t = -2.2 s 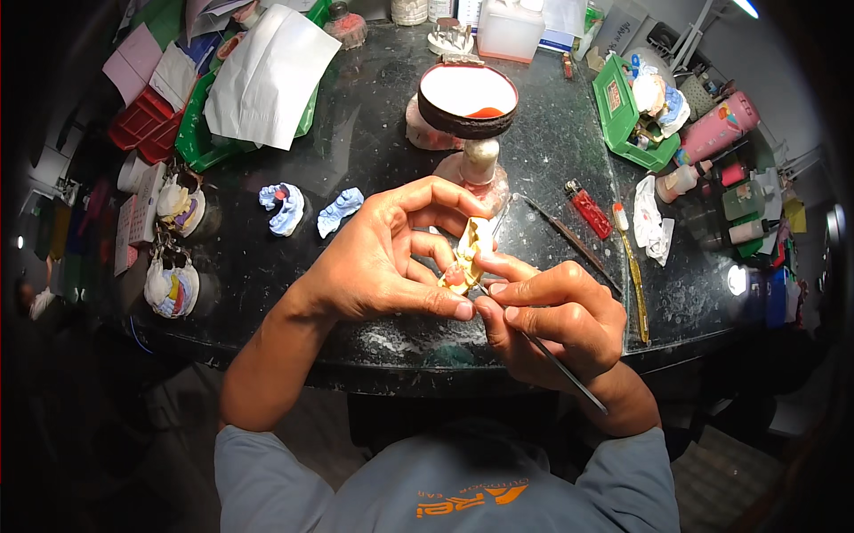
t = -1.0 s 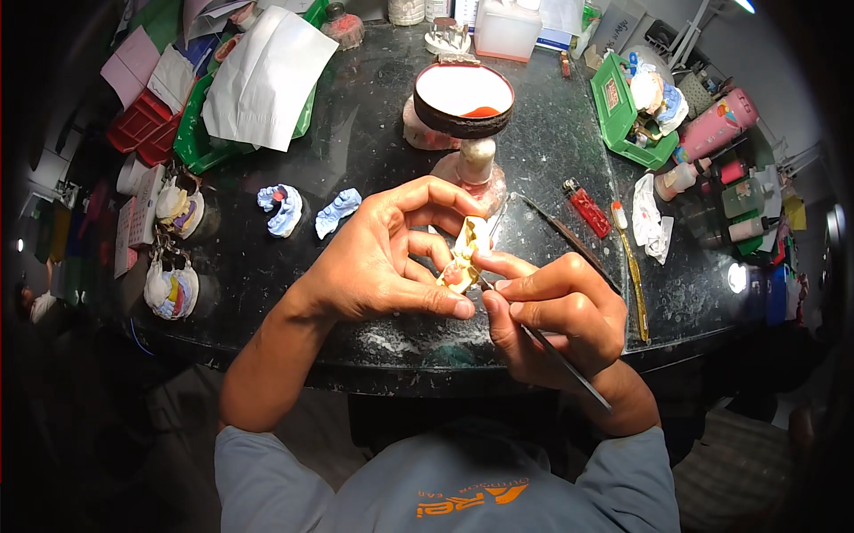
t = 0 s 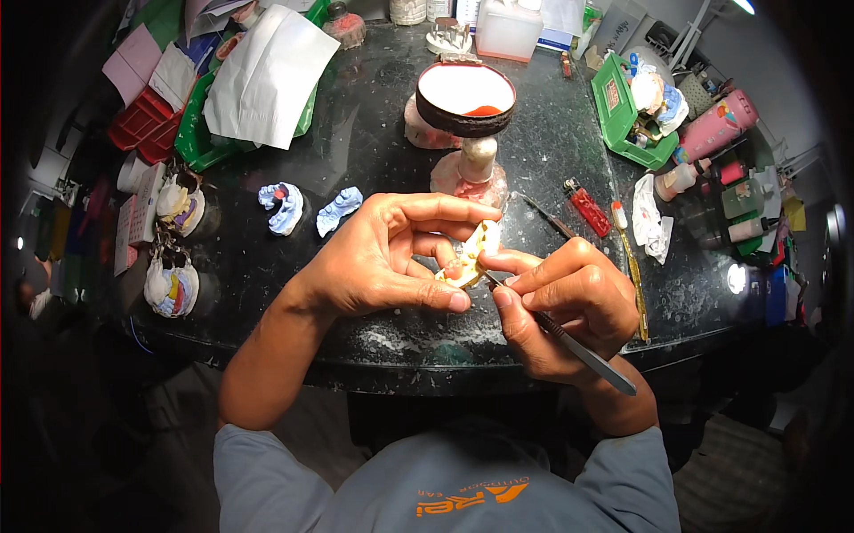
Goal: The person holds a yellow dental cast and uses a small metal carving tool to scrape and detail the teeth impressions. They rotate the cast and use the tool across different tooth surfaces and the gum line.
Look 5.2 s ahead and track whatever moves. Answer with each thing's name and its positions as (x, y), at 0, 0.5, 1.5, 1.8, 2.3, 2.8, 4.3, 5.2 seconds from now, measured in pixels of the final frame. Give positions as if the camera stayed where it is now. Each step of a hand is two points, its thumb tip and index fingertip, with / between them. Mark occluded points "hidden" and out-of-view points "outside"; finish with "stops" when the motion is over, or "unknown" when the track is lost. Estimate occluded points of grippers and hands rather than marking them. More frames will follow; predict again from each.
left hand: (459, 311)/(489, 214) (456, 312)/(492, 222) (457, 311)/(491, 223) (457, 311)/(493, 223) (459, 313)/(491, 218) (459, 314)/(490, 215) (460, 299)/(480, 215) (474, 301)/(479, 198)

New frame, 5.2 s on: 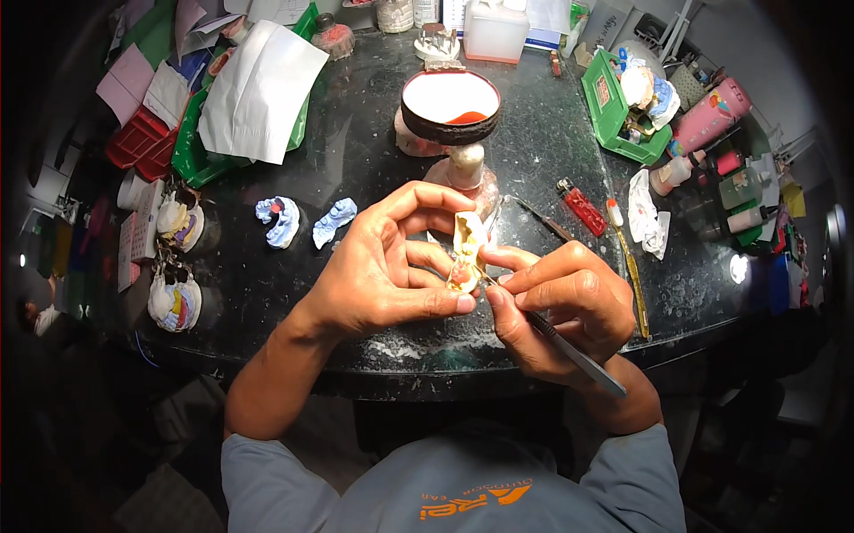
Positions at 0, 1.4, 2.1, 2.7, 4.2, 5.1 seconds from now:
yellow dental cast: (467, 252) (444, 245) (435, 275) (432, 277) stops
metal carving tool: (551, 333) (543, 333) (537, 340) (532, 348) stops
left hand: (467, 307)/(469, 204) (472, 273)/(408, 220) (474, 278)/(434, 251) (473, 282)/(431, 257) stops
right hand: (493, 290)/(517, 296) (485, 290)/(515, 299) (478, 301)/(508, 306) (476, 309)/(505, 318) (469, 312)/(503, 326) (475, 307)/(509, 317)

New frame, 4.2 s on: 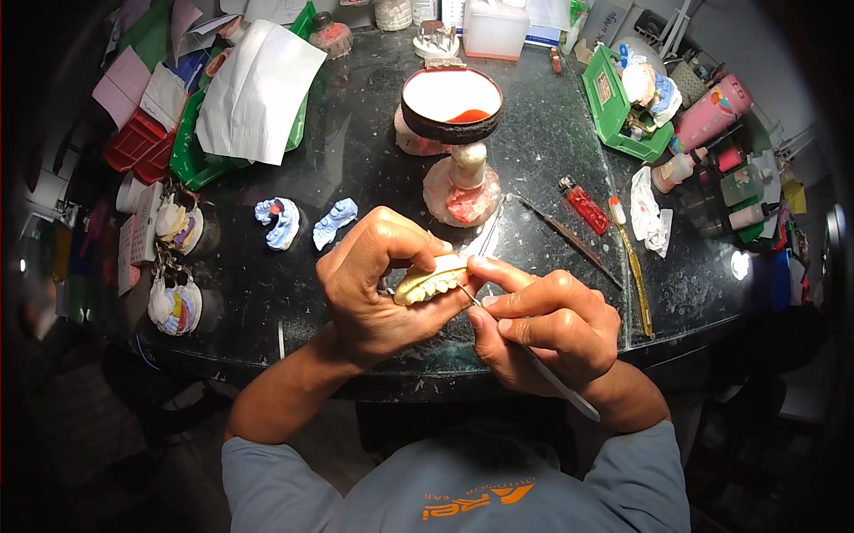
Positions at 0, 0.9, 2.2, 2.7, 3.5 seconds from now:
yellow dental cast: (431, 280) (431, 280) (430, 263) (431, 260) (429, 283)
metal carving tool: (528, 353) (532, 351) (543, 340) (551, 328) (532, 348)
left hand: (474, 279)/(432, 259) (474, 281)/(431, 261) (478, 283)/(429, 240) (483, 287)/(434, 240) (474, 276)/(425, 267)
right hand: (472, 312)/(506, 327) (478, 307)/(512, 318) (485, 297)/(518, 308) (496, 282)/(525, 291) (482, 307)/(512, 312)

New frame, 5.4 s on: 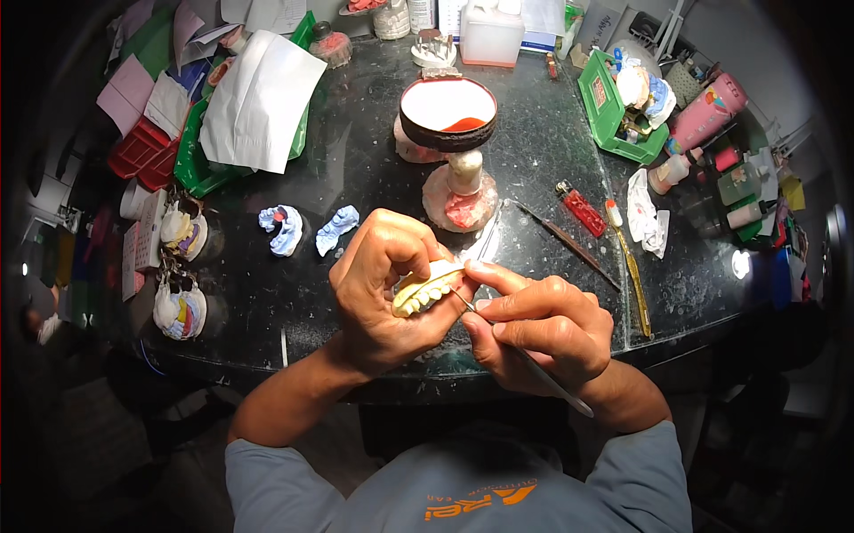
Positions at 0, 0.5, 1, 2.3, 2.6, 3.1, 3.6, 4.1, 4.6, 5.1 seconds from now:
yellow dental cast: (427, 288) (429, 286) (427, 287) hidden (427, 286) (430, 266) (432, 262) (416, 250) (435, 278) (451, 319)
metal carving tool: (522, 353) (526, 351) (526, 351) (523, 352) (528, 350) (544, 332) (555, 316) (551, 309) (550, 312) (509, 352)
right hand: (467, 319)/(498, 326) (469, 312)/(497, 320) (469, 313)/(501, 321) (467, 317)/(501, 326) (470, 315)/(501, 323) (487, 293)/(518, 297) (499, 273)/(524, 280) (501, 270)/(517, 272) (511, 264)/(493, 263) (474, 331)/(440, 289)

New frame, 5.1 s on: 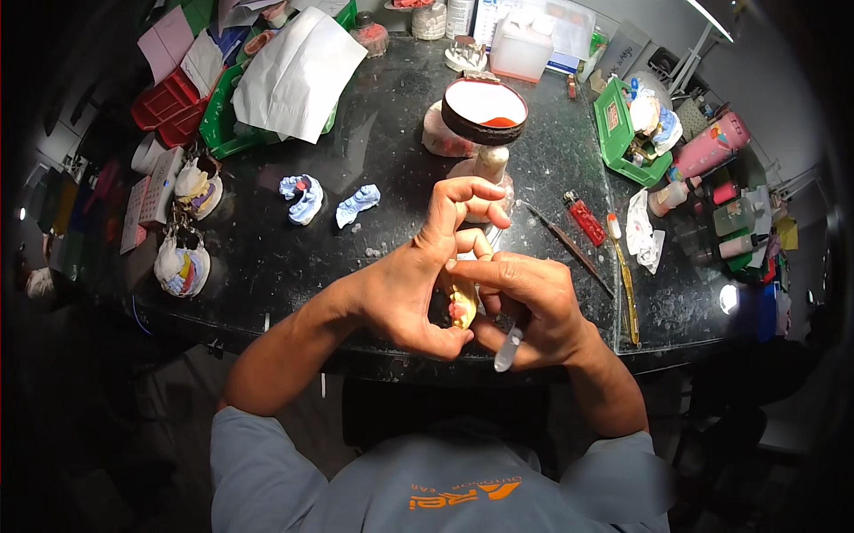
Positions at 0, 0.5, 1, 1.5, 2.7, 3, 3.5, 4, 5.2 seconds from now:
yellow dental cast: (463, 298) (494, 271) (498, 265) (489, 269) (494, 270) (491, 249) (469, 230) (461, 231) (440, 237)
metal carving tool: (514, 336) (537, 319) (524, 317) (523, 308) (528, 314) (561, 319) (593, 303) (568, 290) (530, 306)
left hand: (470, 333)/(500, 193) (490, 316)/(494, 241) (490, 286)/(476, 262) (478, 262)/(477, 263) (478, 315)/(507, 229) (485, 307)/(500, 206) (491, 280)/(463, 195) (489, 275)/(482, 196) (476, 241)/(478, 198)
right hand: (480, 315)/(458, 268) (497, 287)/(509, 246) (503, 277)/(505, 246) (489, 288)/(500, 246) (493, 288)/(503, 245) (517, 287)/(524, 249) (680, 313)/(570, 267) (608, 282)/(538, 266) (482, 283)/(500, 263)

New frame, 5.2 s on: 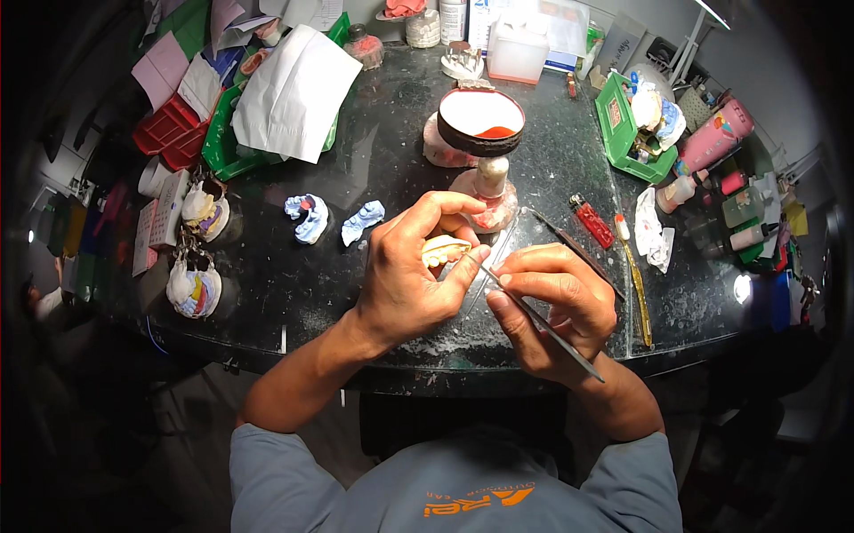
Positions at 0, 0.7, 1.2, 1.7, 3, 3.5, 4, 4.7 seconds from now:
yellow dental cast: (444, 251) (459, 256) (460, 259) stops
metal carving tool: (535, 317) (536, 320) (533, 326) (529, 324) (541, 326) (542, 323) (546, 323) (551, 326)
left hand: (481, 252)/(479, 209) (478, 262)/(482, 197) (482, 264)/(485, 201) (472, 264)/(486, 198) (485, 269)/(498, 201) (483, 267)/(499, 200) (478, 274)/(498, 203) (490, 285)/(492, 180)
right hand: (487, 295)/(503, 276) (483, 294)/(502, 283) (480, 297)/(503, 296) (481, 291)/(506, 293) (488, 292)/(514, 300) (488, 293)/(514, 301) (489, 291)/(517, 295) (494, 289)/(514, 292)

